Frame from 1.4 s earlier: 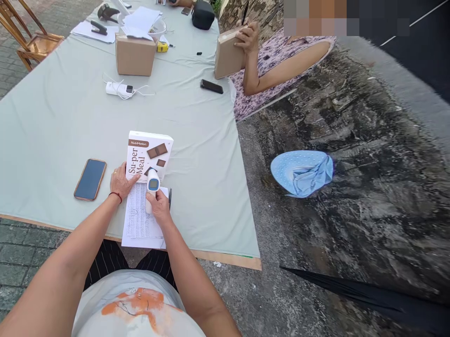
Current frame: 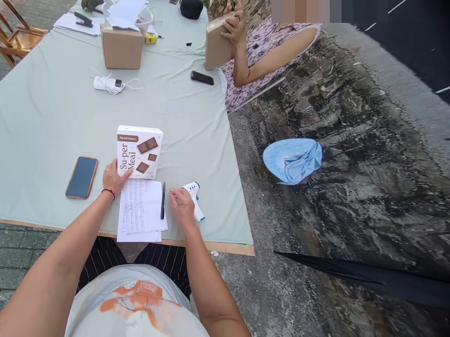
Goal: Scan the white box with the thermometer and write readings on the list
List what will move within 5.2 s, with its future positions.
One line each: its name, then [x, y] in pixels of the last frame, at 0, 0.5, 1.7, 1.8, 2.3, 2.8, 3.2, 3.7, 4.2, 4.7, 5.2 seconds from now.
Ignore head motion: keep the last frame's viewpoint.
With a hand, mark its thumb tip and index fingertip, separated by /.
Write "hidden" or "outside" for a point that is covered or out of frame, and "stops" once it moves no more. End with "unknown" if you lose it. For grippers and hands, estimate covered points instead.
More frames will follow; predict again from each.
white and blue infrared thermometer: [194, 198] [194, 198] [194, 198] [194, 198] [194, 198] [194, 198] [194, 198] [194, 198] [194, 198] [194, 198] [181, 188]
black pen: [163, 200] [160, 196] [163, 200] [163, 201] [165, 201] [166, 201] [165, 200] [166, 201] [177, 206] [165, 201] [165, 201]
right hand: [173, 194]/[169, 191] [172, 202]/[170, 202] [152, 199]/[151, 198] [152, 199]/[151, 199] [153, 198]/[152, 198] [153, 199]/[152, 199] [154, 198]/[153, 199] [155, 198]/[154, 199] [166, 194]/[163, 189] [179, 197]/[172, 186] [177, 191]/[179, 191]

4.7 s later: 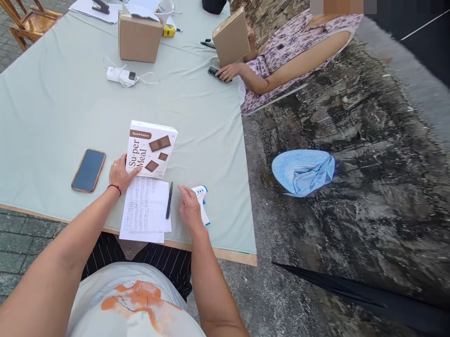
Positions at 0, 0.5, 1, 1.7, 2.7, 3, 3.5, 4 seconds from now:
white and blue infrared thermometer: [201, 201] [191, 189] [161, 158] [161, 159] [185, 196] [196, 193] [200, 201] [200, 201]
right hand: [185, 197]/[178, 185] [184, 191]/[185, 191] [155, 163]/[153, 165] [155, 163]/[154, 167] [173, 201]/[174, 198] [187, 197]/[195, 194] [172, 192]/[173, 193] [173, 199]/[174, 189]

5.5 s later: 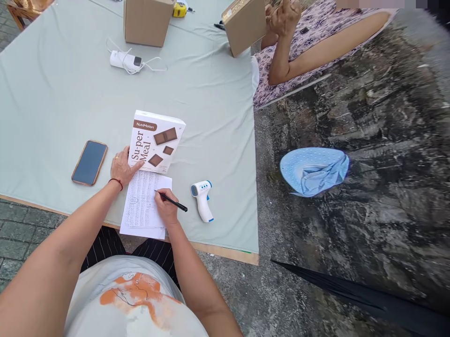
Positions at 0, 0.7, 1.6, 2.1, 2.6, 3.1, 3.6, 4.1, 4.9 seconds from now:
white Super Meal box: [156, 142] [156, 143] [155, 142] [156, 142] [155, 142] [157, 143] [155, 143] [153, 143] [144, 140]
white and blue infrared thermometer: [202, 198] [202, 198] [202, 198] [202, 198] [202, 198] [202, 198] [201, 193] [173, 163] [164, 147]
right hand: [158, 193]/[157, 195] [159, 193]/[157, 194] [160, 193]/[158, 195] [160, 194]/[159, 195] [161, 193]/[160, 196] [180, 192]/[172, 181] [193, 200]/[203, 194] [167, 171]/[165, 174] [154, 157]/[151, 155]

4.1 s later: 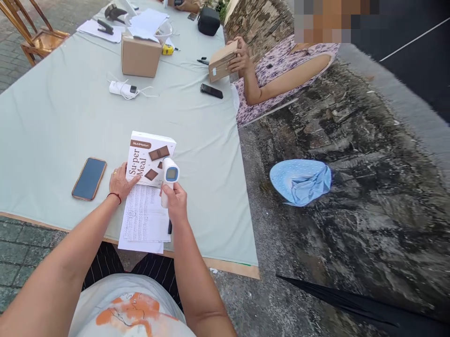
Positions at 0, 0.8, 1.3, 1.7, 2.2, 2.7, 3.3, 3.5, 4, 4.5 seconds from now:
white Super Meal box: [150, 159] [142, 156] [142, 155] [141, 153] [143, 154] [145, 156] [153, 158] stops
white and blue infrared thermometer: [169, 178] [161, 163] [174, 179] [203, 199] [196, 198] [199, 208] stops
black pen: [170, 226] [170, 226] [170, 226] [170, 226] [170, 226] [176, 211] [181, 207] [172, 209] [171, 215] [170, 215]
right hand: [164, 185]/[162, 187] [151, 172]/[148, 170] [158, 184]/[155, 183] [177, 205]/[171, 197] [186, 203]/[193, 198] [172, 201]/[172, 199] [167, 205]/[162, 201] [160, 206]/[157, 205] [157, 208]/[156, 209] [157, 208]/[155, 210]

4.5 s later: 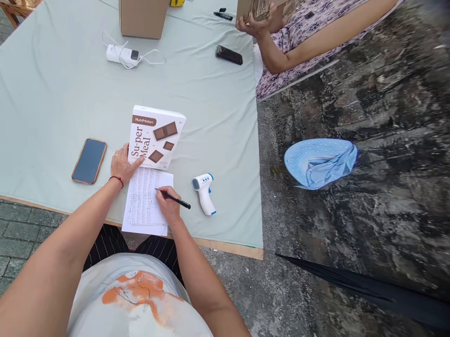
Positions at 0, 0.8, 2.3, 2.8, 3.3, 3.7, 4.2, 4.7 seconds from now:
white and blue infrared thermometer: [204, 192] [204, 192] [204, 192] [204, 192] [204, 192] [199, 183] [168, 147] [168, 146]
right hand: [160, 192]/[158, 193] [160, 192]/[159, 193] [162, 191]/[162, 194] [181, 188]/[176, 179] [189, 189]/[183, 178] [192, 188]/[198, 185] [161, 154]/[156, 155] [159, 154]/[156, 154]

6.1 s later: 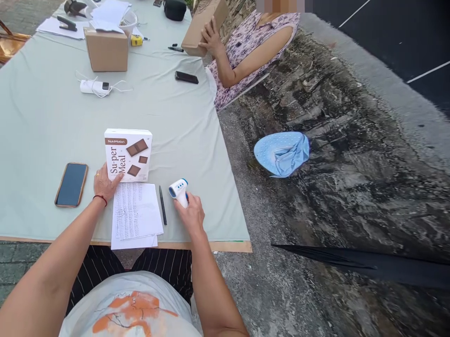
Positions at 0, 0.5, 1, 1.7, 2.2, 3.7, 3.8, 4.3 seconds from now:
white and blue infrared thermometer: [180, 194] [185, 202] stops
black pen: [162, 205] [162, 202] [174, 211] [165, 205] [162, 208] stops
left hand: [122, 173]/[112, 165] [124, 175]/[113, 165] [125, 177]/[114, 163] [139, 217]/[142, 206] [140, 216]/[142, 205] unknown
right hand: [176, 200]/[182, 193] [162, 202]/[162, 194] [165, 205]/[163, 198] [148, 202]/[149, 201] [147, 204]/[147, 205] stops

